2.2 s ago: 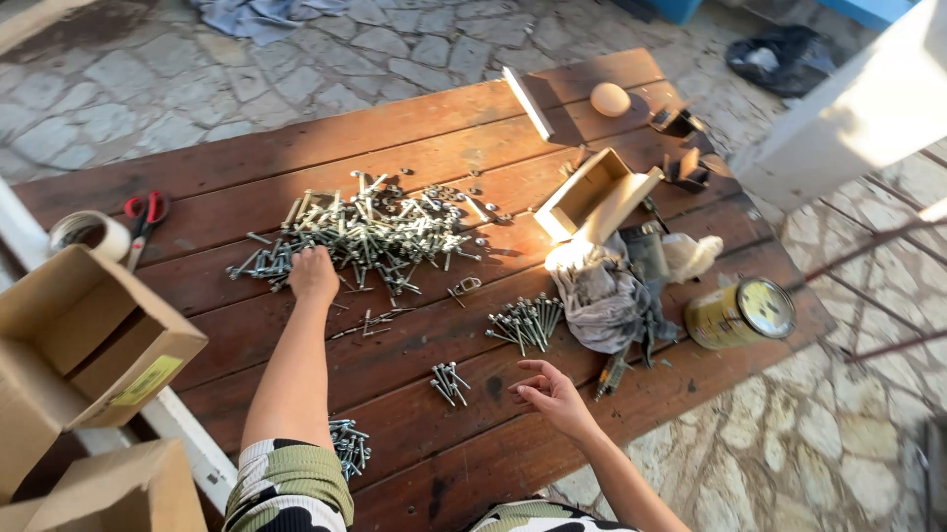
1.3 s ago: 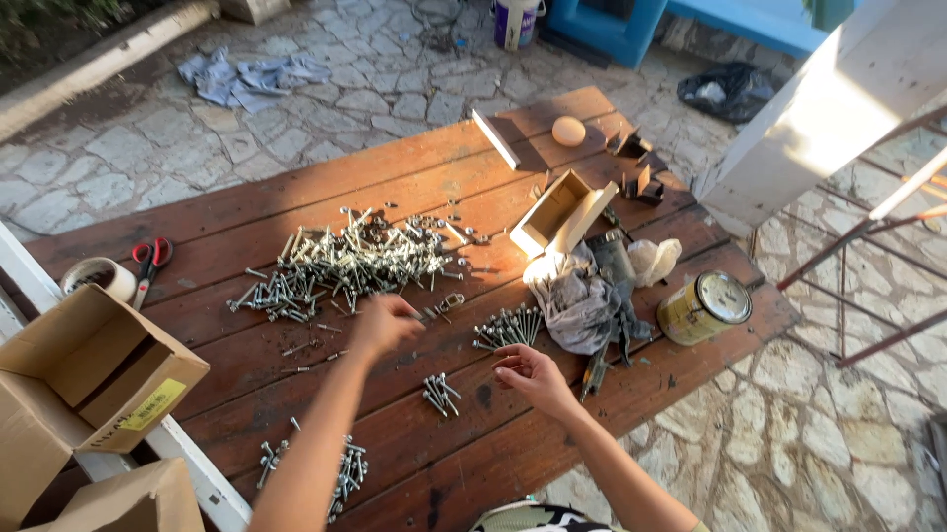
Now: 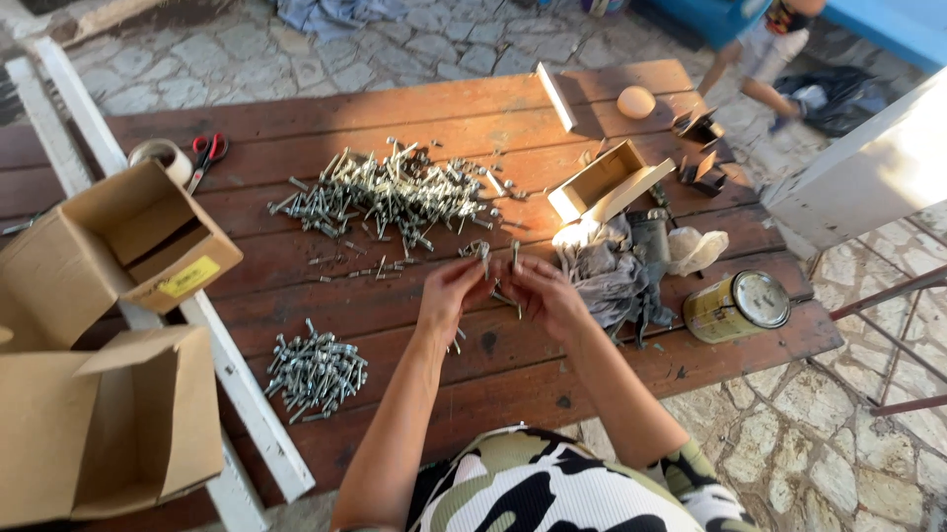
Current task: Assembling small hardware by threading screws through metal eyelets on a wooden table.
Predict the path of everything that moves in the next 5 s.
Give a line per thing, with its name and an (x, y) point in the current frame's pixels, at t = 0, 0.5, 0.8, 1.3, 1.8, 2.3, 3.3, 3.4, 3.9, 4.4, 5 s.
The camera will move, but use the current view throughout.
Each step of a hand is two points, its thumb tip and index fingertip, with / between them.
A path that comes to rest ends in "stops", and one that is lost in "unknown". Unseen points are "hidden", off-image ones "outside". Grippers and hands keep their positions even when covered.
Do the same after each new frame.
silver screw: (485, 262) (485, 233) (465, 242) (392, 264) hidden hidden hidden hidden hidden hidden hidden
silver screw: (515, 256) (499, 233) (471, 244) (409, 296) (443, 324) hidden hidden hidden hidden hidden hidden
silver screw: hidden hidden hidden hidden hidden hidden (344, 245) (352, 241) (451, 247) (471, 222) (462, 251)
silver screw: hidden hidden hidden hidden hidden hidden hidden hidden (465, 256) (504, 235) (479, 238)
left hand: (485, 261)/(483, 253) (484, 232)/(482, 225) (474, 242)/(468, 234) (411, 273)/(398, 270) (336, 372)/(327, 369) (354, 254)/(341, 248) (351, 248)/(334, 254) (356, 233)/(348, 246) (456, 248)/(462, 257) (485, 231)/(477, 229) (473, 256)/(468, 243)
right hand: (513, 266)/(508, 259) (501, 247)/(497, 236) (470, 249)/(472, 240) (417, 297)/(411, 282) (449, 317)/(442, 315) (490, 303)/(483, 304) (510, 261)/(494, 255) (493, 247)/(472, 239) (457, 264)/(457, 251) (517, 234)/(517, 221) (481, 254)/(483, 223)

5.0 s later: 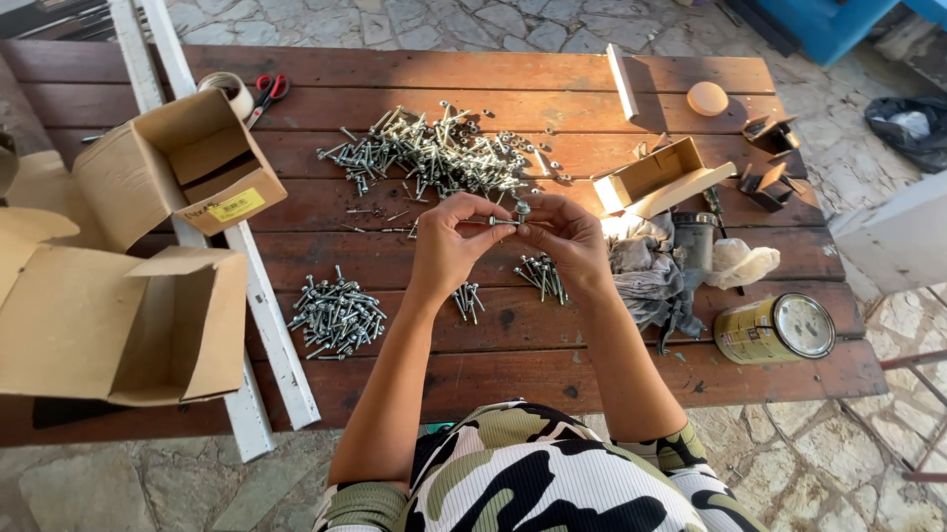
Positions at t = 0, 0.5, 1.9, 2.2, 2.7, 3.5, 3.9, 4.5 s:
silver screw: (503, 222) (459, 218) hidden hidden hidden hidden hidden hidden
silver screw: (522, 213) (486, 215) (460, 287) (463, 284) hidden hidden hidden hidden
silver screw: hidden hidden hidden hidden hidden hidden (473, 272) (513, 281)
left hand: (513, 229)/(510, 215) (462, 238)/(459, 198) (349, 321)/(342, 302) (365, 290)/(350, 275) (402, 195)/(397, 188) (416, 179)/(413, 177) (475, 275)/(478, 268) (363, 182)/(377, 165)
right hand: (521, 229)/(529, 198) (491, 230)/(495, 212) (464, 283)/(457, 279) (470, 284)/(464, 274) (513, 293)/(510, 286) (536, 298)/(531, 292) (485, 273)/(476, 268) (514, 289)/(512, 285)

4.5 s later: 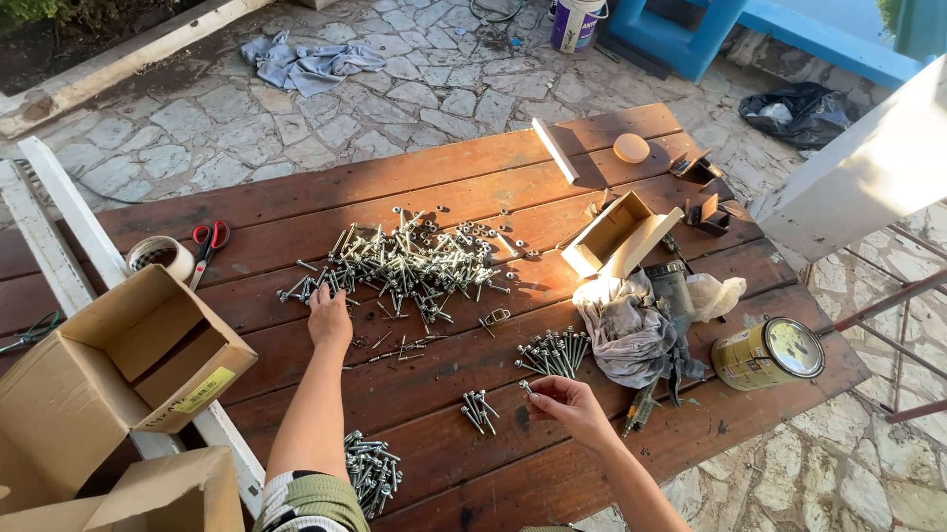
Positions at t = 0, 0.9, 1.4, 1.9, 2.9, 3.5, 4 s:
silver screw: (527, 389) (551, 333) (544, 318) (527, 328) hidden hidden hidden
silver screw: hidden (450, 290) (544, 326) (533, 343) (311, 446) hidden hidden
left hand: (334, 313)/(344, 291) (451, 299)/(439, 281) (542, 329)/(539, 299) (532, 343)/(531, 315) (342, 468)/(343, 465) (351, 317)/(326, 320) (347, 320)/(337, 318)
right hand: (532, 397)/(527, 391) (560, 350)/(553, 337) (547, 339)/(544, 320) (538, 347)/(531, 330) (497, 393)/(483, 385) (545, 397)/(533, 392) (549, 407)/(535, 401)

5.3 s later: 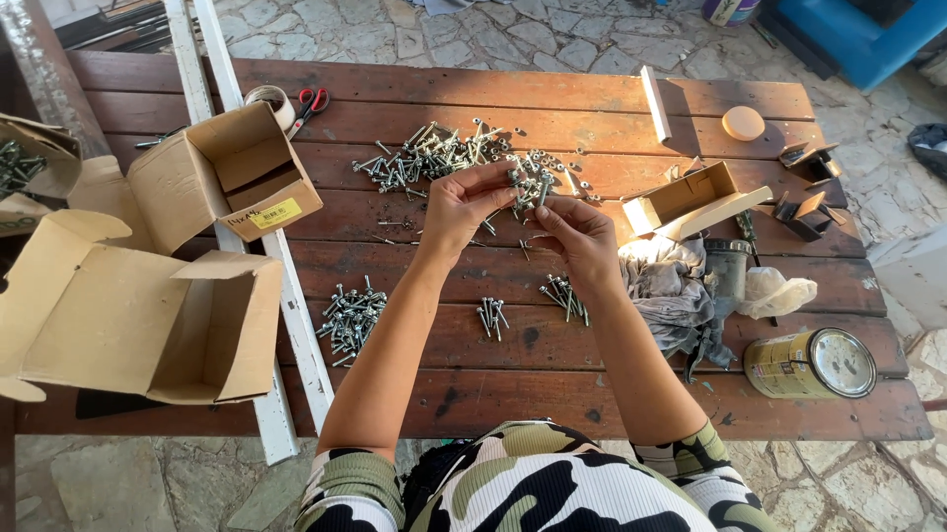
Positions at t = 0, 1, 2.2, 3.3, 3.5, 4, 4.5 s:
silver screw: (516, 185) (358, 314) hidden hidden hidden hidden hidden
silver screw: hidden hidden hidden (509, 250) (505, 248) (524, 272) (524, 253)
left hand: (518, 191)/(511, 162) (369, 324)/(365, 308) (402, 196)/(390, 193) (516, 252)/(519, 255) (507, 253)/(509, 251) (528, 280)/(529, 272) (522, 261)/(523, 250)
right hand: (541, 211)/(538, 205) (428, 280)/(420, 265) (535, 325)/(530, 316) (850, 223)/(913, 164) (590, 262)/(561, 169) (540, 283)/(534, 264) (537, 268)/(533, 255)

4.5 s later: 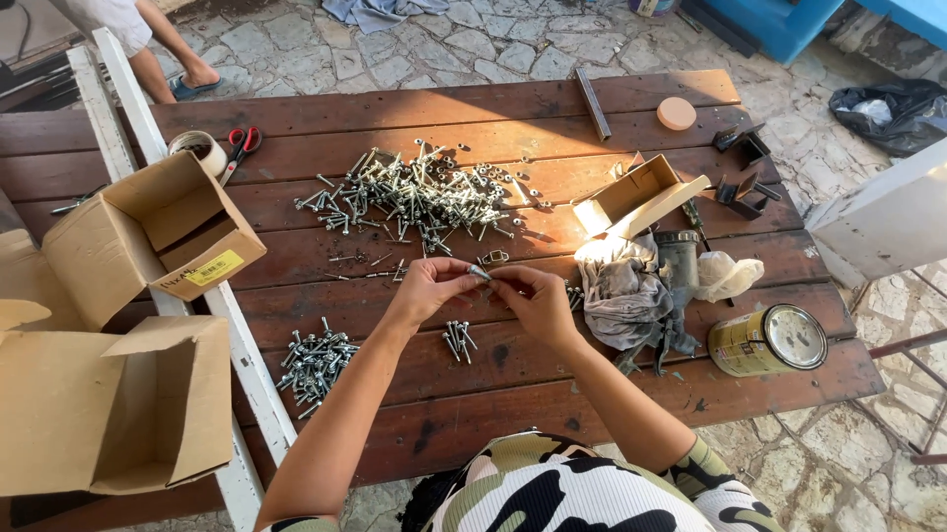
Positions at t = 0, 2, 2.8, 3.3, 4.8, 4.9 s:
silver screw: (479, 273) (557, 242) (446, 228) (410, 230) hidden hidden
silver screw: hidden (569, 238) (457, 223) (420, 237) (454, 351) hidden
left hand: (479, 282)/(479, 270) (341, 20)/(384, 16) (458, 206)/(450, 231) (415, 229)/(414, 222) (365, 221)/(358, 220) (367, 209)/(357, 212)
right hand: (494, 287)/(488, 274) (571, 264)/(569, 256) (465, 245)/(457, 232) (419, 245)/(413, 235) (452, 355)/(453, 357) (473, 357)/(468, 361)

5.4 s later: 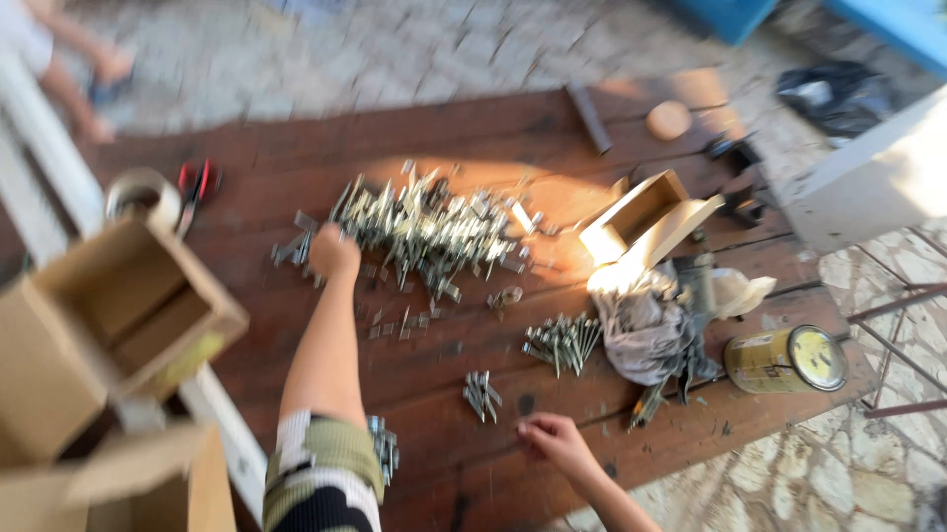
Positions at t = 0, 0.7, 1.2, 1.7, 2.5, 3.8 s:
silver screw: hidden (512, 354) (509, 332) (530, 366) (547, 339) hidden
silver screw: hidden hidden (547, 354) (542, 378) (549, 335) hidden
left hand: (345, 236)/(340, 233) (512, 364)/(512, 359) (527, 385)/(533, 337) (538, 393)/(546, 342) (556, 351)/(547, 320) (355, 441)/(343, 426)
right hand: (521, 427)/(515, 431) (527, 365)/(524, 346) (555, 368)/(553, 353) (542, 388)/(542, 371) (553, 355)/(546, 335) (398, 261)/(400, 253)

